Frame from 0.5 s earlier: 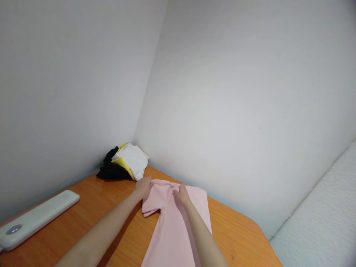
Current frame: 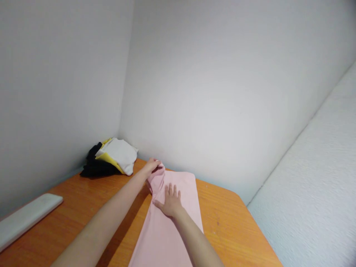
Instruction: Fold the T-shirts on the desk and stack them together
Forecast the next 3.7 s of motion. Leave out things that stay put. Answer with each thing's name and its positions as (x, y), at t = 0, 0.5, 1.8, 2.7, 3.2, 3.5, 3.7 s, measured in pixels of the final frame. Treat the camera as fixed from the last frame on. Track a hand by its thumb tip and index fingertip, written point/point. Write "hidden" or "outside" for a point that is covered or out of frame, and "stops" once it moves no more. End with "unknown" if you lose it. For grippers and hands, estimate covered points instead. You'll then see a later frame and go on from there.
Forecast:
pink T-shirt: (170, 219) (177, 222) outside outside (181, 238) (180, 241) (186, 243)
left hand: (163, 163)/(162, 164) (175, 207)/(173, 198) unknown
right hand: (154, 203)/(167, 188) outside/(154, 235) outside outside/(226, 257) outside outside outside

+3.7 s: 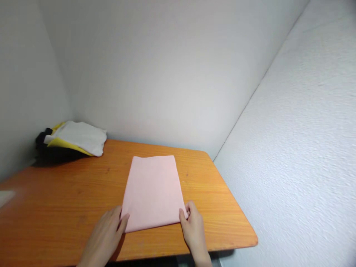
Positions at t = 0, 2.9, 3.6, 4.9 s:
pink T-shirt: (154, 193) (223, 220) stops
white T-shirt: (81, 137) (145, 180) (142, 189) (132, 212)
left hand: (127, 213)/(125, 216) (115, 189)/(119, 191) (144, 205)/(144, 209) (55, 174)/(63, 167)
right hand: (183, 209)/(185, 215) (199, 218)/(202, 205) (168, 206)/(169, 208) (206, 183)/(201, 183)

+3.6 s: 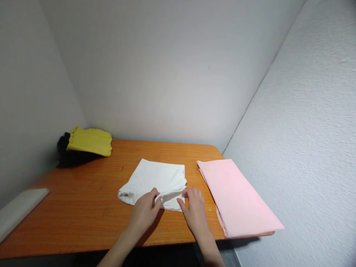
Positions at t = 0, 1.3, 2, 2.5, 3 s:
white T-shirt: (156, 184) (145, 210) (150, 203) (153, 200) (153, 184)
left hand: (160, 198)/(160, 201) (81, 172)/(86, 166) unknown
right hand: (182, 198)/(183, 200) (218, 174)/(213, 174) unknown

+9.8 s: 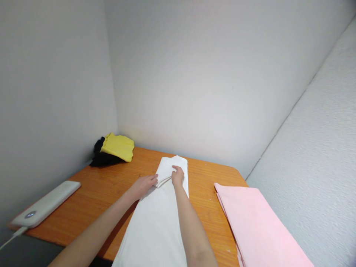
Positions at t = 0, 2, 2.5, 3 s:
white T-shirt: (160, 215) (157, 243) (163, 216) (183, 243)
left hand: (153, 185)/(158, 184) (120, 221)/(122, 222) (145, 209)/(135, 219) (157, 233)/(150, 206)
right hand: (175, 173)/(174, 165) (203, 243)/(196, 245) (185, 231)/(191, 241) (216, 249)/(220, 241)

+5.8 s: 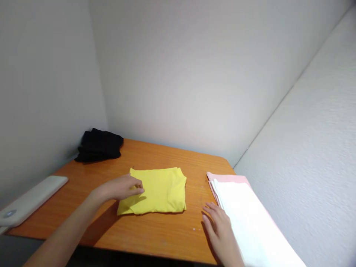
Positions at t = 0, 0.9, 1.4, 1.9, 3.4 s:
yellow T-shirt: (155, 191) (159, 195) (176, 217) (176, 202) (165, 201)
left hand: (144, 190)/(141, 193) (151, 197)/(153, 194) (72, 174)/(73, 160) (34, 78)/(38, 58) (154, 167)/(154, 159)
right hand: (207, 217)/(204, 211) (184, 209)/(183, 203) (262, 235)/(260, 225) (331, 158)/(334, 135) (180, 167)/(184, 161)

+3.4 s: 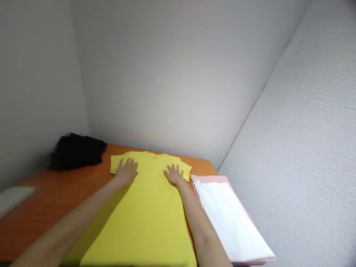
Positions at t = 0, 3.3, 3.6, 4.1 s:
yellow T-shirt: (149, 208) (127, 215) (128, 214) (135, 202)
left hand: (138, 172)/(138, 164) (80, 240)/(74, 256) (108, 177)/(105, 180) (119, 165)/(115, 163)
right hand: (165, 171)/(169, 166) (124, 170)/(133, 162) (121, 175)/(130, 165) (121, 180)/(132, 167)

